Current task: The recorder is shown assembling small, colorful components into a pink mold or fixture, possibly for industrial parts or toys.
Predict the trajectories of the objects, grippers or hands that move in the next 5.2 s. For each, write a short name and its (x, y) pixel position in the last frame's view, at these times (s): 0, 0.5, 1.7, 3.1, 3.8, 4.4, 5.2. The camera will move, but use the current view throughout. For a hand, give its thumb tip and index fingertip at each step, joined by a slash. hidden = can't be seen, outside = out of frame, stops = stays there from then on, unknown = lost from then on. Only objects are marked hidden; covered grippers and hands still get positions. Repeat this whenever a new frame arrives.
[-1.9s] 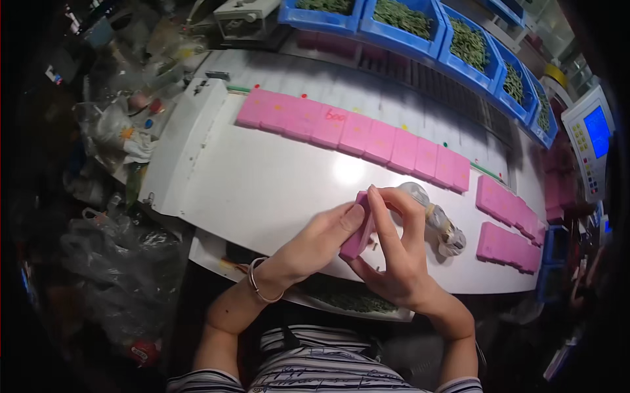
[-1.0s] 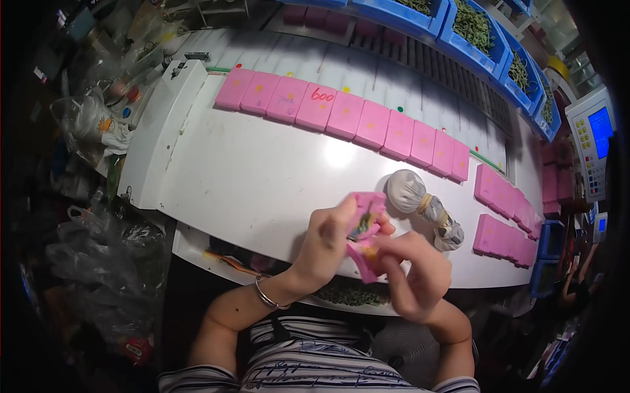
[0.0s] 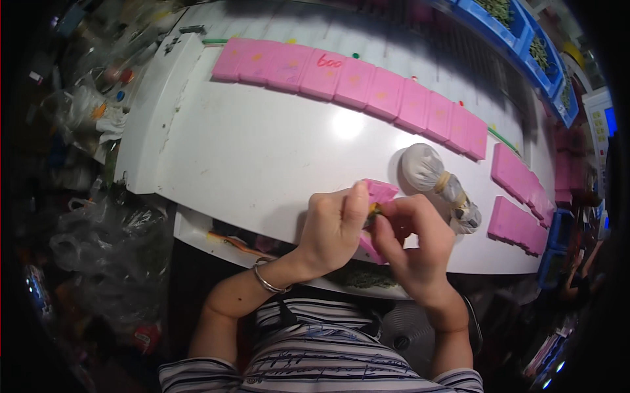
pink rubber mold: (377, 218) (367, 212) (352, 203) (371, 175) (371, 172) (364, 174) (370, 171)
tied gray cloth powder pouch: (441, 184) (441, 184) (441, 184) (441, 184) (441, 184) (410, 150) (462, 181)
blue and pink mold insert: hidden hidden hidden (367, 176) (401, 204) (431, 229) (431, 229)
olive green wax casting: (374, 213) (359, 216) hidden hidden hidden hidden hidden
left hand: (359, 181)/(357, 214) (350, 178)/(349, 207) (336, 159)/(355, 176) (377, 208)/(369, 134) (377, 211)/(361, 121) (379, 209)/(352, 110) (377, 203)/(349, 114)
right hand: (378, 220)/(389, 211) (384, 223)/(384, 205) outside (402, 165)/(395, 149) (448, 206)/(440, 164) (429, 181)/(416, 140) (466, 208)/(463, 169)

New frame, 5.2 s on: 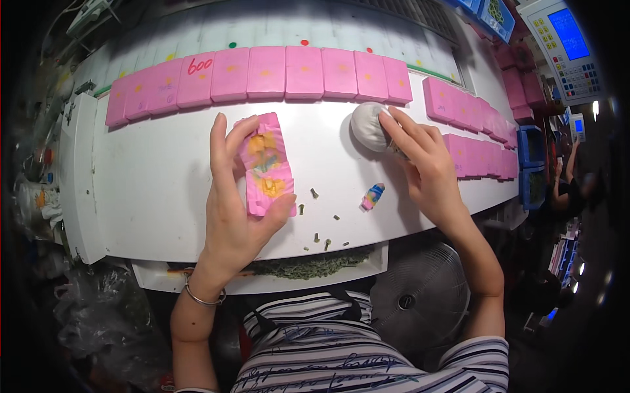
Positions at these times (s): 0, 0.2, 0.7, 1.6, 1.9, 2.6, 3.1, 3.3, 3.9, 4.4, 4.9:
pink rubber mold: (266, 165) (262, 164) (262, 163) (263, 167) (260, 167) (250, 171) (259, 181) (262, 183) (223, 171) (96, 48) (95, 43)
tied gray cloth powder pouch: (384, 136) (394, 141) (394, 141) (390, 160) (410, 169) stops
blue and pink mold insert: (372, 196) (372, 196) (367, 180) (355, 187) (351, 183) (282, 179) hidden hidden hidden hidden hidden
left hand: (289, 195)/(221, 116) (284, 192)/(219, 118) (282, 193)/(220, 123) (279, 197)/(245, 125) (283, 196)/(223, 120) (309, 212)/(244, 133) (282, 205)/(248, 147) (280, 207)/(259, 162) (234, 156)/(257, 142) (109, 47)/(101, 58) (144, 31)/(142, 27)
right hand: (405, 161)/(383, 121) (394, 192)/(395, 162) (366, 193)/(373, 175) (404, 192)/(380, 146) (364, 200)/(361, 175) (309, 183)/(294, 171) (304, 198)/(300, 155) (292, 197)/(287, 157) (277, 170)/(278, 138) (382, 158)/(375, 140) (402, 111)/(399, 58)

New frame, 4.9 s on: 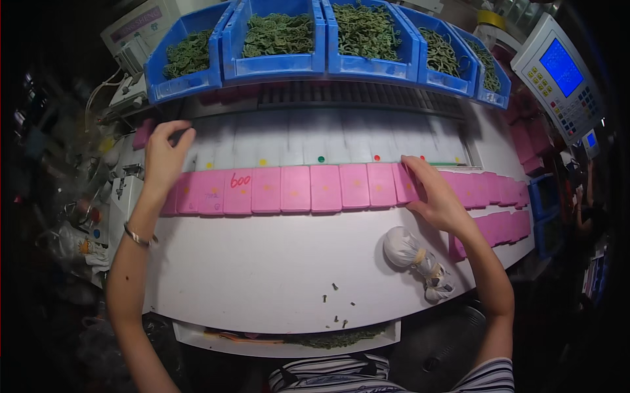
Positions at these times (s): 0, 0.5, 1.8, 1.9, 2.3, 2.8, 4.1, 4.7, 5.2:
pink rubber mold: (406, 184) (366, 250) (327, 287) (326, 286) (326, 296) (328, 317) (293, 270) (301, 285) (300, 287)
tied gray cloth powder pouch: (417, 260) (417, 260) (417, 260) (417, 260) (417, 260) (417, 260) (417, 260) (417, 260) (414, 248)
blue and pink mold insert: hidden hidden (320, 285) (319, 284) (319, 298) (356, 277) hidden hidden (313, 265)
olive green wax casting: hidden hidden (321, 276) (320, 276) (323, 292) (362, 273) hidden hidden hidden
left hand: (188, 133)/(186, 126) (380, 253)/(378, 248) (299, 266)/(322, 278) (295, 265)/(320, 276) (298, 269)/(313, 291) (327, 281)/(337, 283) (252, 230)/(293, 231) (293, 282)/(282, 256) (326, 304)/(274, 247)
right hand: (412, 207)/(408, 160) (360, 279)/(370, 228) (355, 280)/(362, 270) (362, 274)/(365, 262) (333, 292)/(332, 281) (372, 274)/(372, 259) (311, 285)/(295, 259) (307, 263)/(308, 261) (422, 274)/(402, 235)

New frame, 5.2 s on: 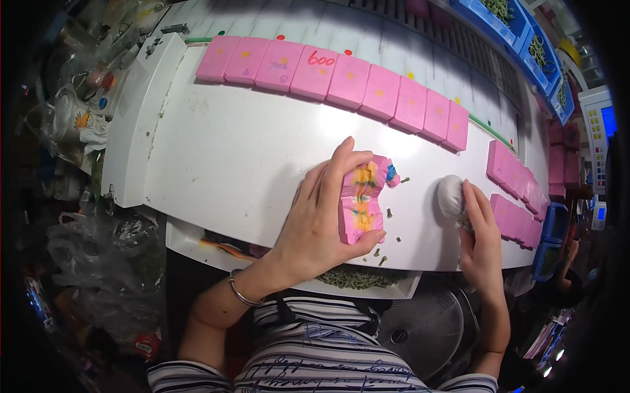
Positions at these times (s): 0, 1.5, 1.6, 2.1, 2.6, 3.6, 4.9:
pink rubber mold: (363, 199) (377, 198) (378, 198) (372, 193) (363, 198) (373, 199) outside
tied gray cloth powder pouch: (458, 204) (441, 176) (426, 170) (451, 172) (467, 182) stops
blue and pink mold insert: (392, 175) (392, 175) (392, 175) (392, 175) (392, 195) hidden hidden
left hand: (374, 232)/(351, 140) (377, 232)/(331, 144) (377, 230)/(333, 143) (375, 230)/(332, 142) (379, 232)/(331, 141) (389, 226)/(360, 184) (211, 1)/outside
right hand: (468, 231)/(470, 181) (451, 212)/(448, 160) (432, 209)/(423, 155) (456, 201)/(448, 159) (405, 201)/(407, 186) (383, 218)/(388, 183) (406, 235)/(396, 199)

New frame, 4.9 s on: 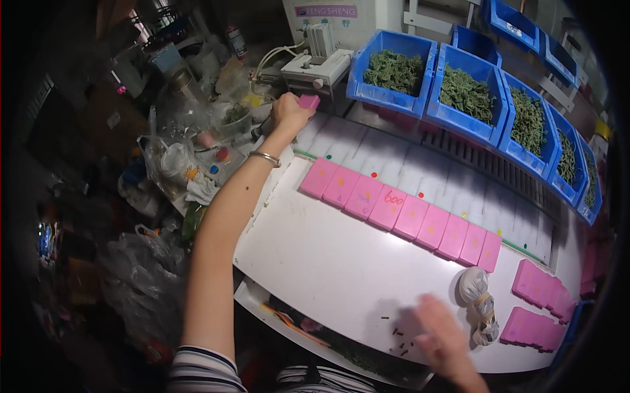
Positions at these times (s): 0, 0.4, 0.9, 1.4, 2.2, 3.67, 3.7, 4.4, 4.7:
pink rubber mold: (308, 103) (313, 105) (348, 127) hidden hidden hidden hidden hidden hidden
pink rubber mold: (489, 253) (501, 252) (470, 281) (428, 291) (409, 306) (406, 340) (406, 335) (393, 304) (411, 299)
tied gray cloth powder pouch: (478, 303) (478, 303) (478, 303) (478, 303) (478, 303) (478, 303) (478, 303) (478, 303) (478, 289)
blue and pink mold insert: hidden hidden hidden (424, 283) (420, 302) (450, 307) (446, 304) (414, 264) (414, 264)
olive green wax casting: hidden hidden hidden (426, 274) (424, 294) (450, 292) (458, 282) hidden hidden
left hand: (315, 111)/(300, 104) (318, 109)/(305, 106) (478, 287)/(469, 291) (417, 256)/(441, 275) (418, 274)/(420, 306) (435, 314)/(437, 317) (432, 310)/(434, 314) (390, 255)/(412, 270) (388, 238)/(426, 264)
right hand: (427, 332)/(425, 305) (491, 272)/(500, 234) (459, 307)/(497, 258) (422, 341)/(437, 318) (432, 290)/(440, 286) (466, 288)/(460, 281) (472, 274)/(466, 269) (438, 295)/(436, 280) (482, 313)/(490, 277)

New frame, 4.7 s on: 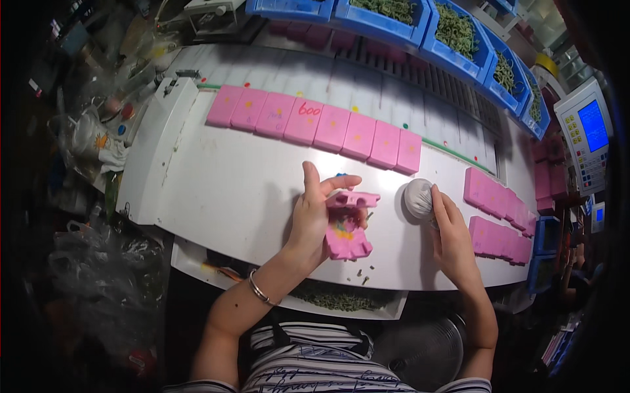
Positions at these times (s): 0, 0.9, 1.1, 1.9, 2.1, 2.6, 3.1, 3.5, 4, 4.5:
pink rubber mold: (349, 225) (347, 232) (353, 232) (292, 223) (295, 224) (296, 226) (296, 231) (310, 232) (339, 240) (348, 237)
tied gray cloth powder pouch: (423, 204) (372, 206) (374, 211) (395, 201) (364, 176) (400, 195) (410, 215) stops
blue and pink mold insert: (342, 178) (342, 178) (342, 178) (342, 178) (342, 178) (342, 178) (405, 170) (376, 211) (338, 257) (348, 258)
left hand: (305, 160)/(357, 184) (334, 176)/(362, 214) (339, 171)/(372, 208) (261, 191)/(298, 193) (265, 195)/(302, 197) (272, 196)/(306, 198) (271, 201)/(305, 200) (287, 194)/(322, 202) (312, 202)/(347, 207) (321, 229)/(350, 205)
right hand: (435, 230)/(433, 190) (389, 242)/(371, 210) (391, 246)/(376, 216) (414, 235)/(400, 196) (386, 218)/(363, 180) (415, 223)/(398, 188) (411, 192)/(412, 163) (419, 208)/(413, 176) (352, 258)/(356, 248) (356, 260)/(364, 250)

